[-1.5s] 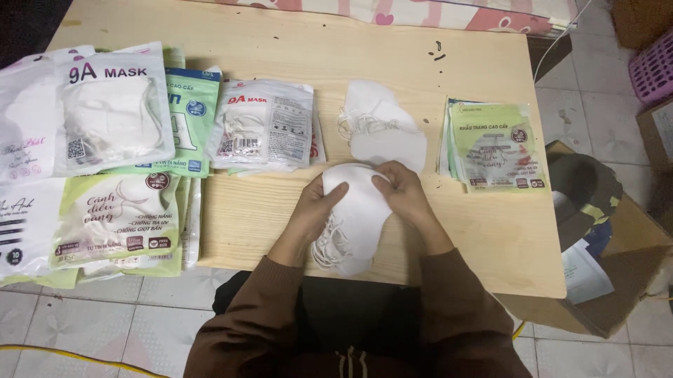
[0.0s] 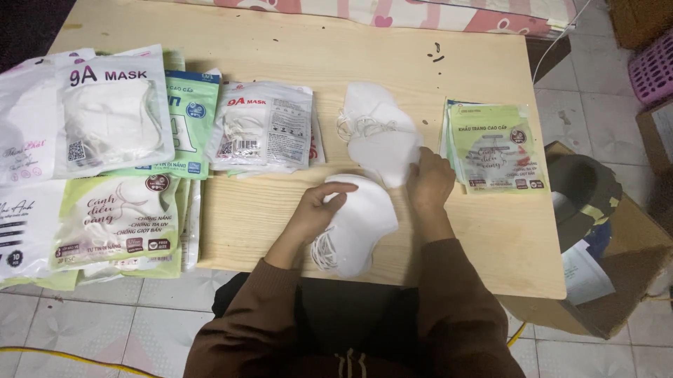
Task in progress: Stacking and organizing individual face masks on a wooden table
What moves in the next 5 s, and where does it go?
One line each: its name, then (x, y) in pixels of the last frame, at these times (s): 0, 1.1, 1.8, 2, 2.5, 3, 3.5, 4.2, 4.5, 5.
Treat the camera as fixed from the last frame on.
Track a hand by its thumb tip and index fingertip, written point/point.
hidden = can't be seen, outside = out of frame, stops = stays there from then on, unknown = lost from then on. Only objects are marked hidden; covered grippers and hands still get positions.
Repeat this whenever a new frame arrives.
stack of white face masks: (352, 224) (356, 231) (342, 218) (341, 218) (340, 216) (292, 199) (306, 204) (352, 218) stops
white face mask: (387, 154) (364, 224) hidden hidden hidden hidden hidden hidden hidden hidden
white face mask: hidden hidden hidden hidden hidden (332, 197) (364, 178) (391, 152) stops
left hand: (345, 197)/(354, 186) (354, 197)/(356, 194) (319, 181)/(328, 173) (316, 182)/(326, 173) (317, 183)/(324, 174) (267, 170)/(276, 155) (281, 170)/(291, 157) (344, 186)/(349, 190) (344, 184)/(351, 195) (354, 199)/(358, 203)
right hand: (415, 167)/(423, 153) (374, 188)/(372, 188) (353, 190)/(367, 175) (355, 193)/(378, 173) (403, 165)/(438, 142) (327, 223)/(330, 203) (377, 178)/(379, 165) (360, 197)/(364, 171) (363, 194)/(361, 188) (362, 195)/(362, 187)

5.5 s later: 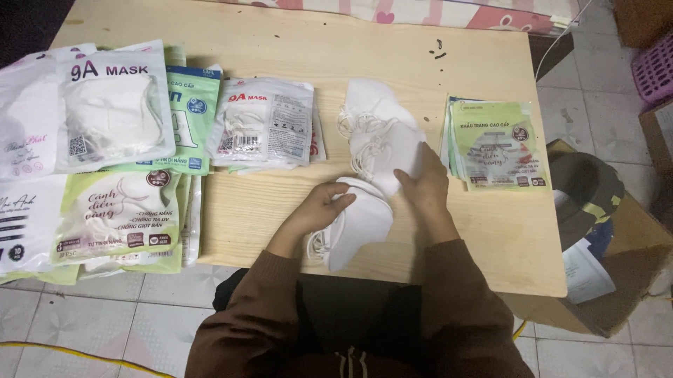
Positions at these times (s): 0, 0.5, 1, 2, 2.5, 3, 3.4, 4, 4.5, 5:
stack of white face masks: (354, 220) (351, 216) (352, 215) (347, 206) (341, 199) (338, 198) (340, 203) (348, 207) (291, 182) (299, 182)
white face mask: hidden hidden hidden (392, 149) (395, 155) (394, 156) (398, 165) (350, 201) hidden hidden
white face mask: hidden hidden hidden hidden (371, 218) (371, 218) (371, 218) (356, 214) (344, 211) (365, 178)
left hand: (351, 197)/(356, 200) (348, 188)/(352, 188) (348, 184)/(356, 178) (329, 174)/(339, 167) (314, 167)/(321, 156) (309, 165)/(316, 153) (318, 167)/(325, 160) (333, 173)/(337, 165) (267, 154)/(271, 144) (272, 155)/(275, 144)
right hand: (397, 169)/(425, 141) (415, 160)/(421, 157) (442, 150)/(444, 148) (409, 157)/(409, 154) (403, 170)/(422, 154) (406, 166)/(415, 160) (425, 158)/(439, 140) (361, 184)/(371, 160) (351, 206)/(377, 181) (380, 178)/(406, 152)

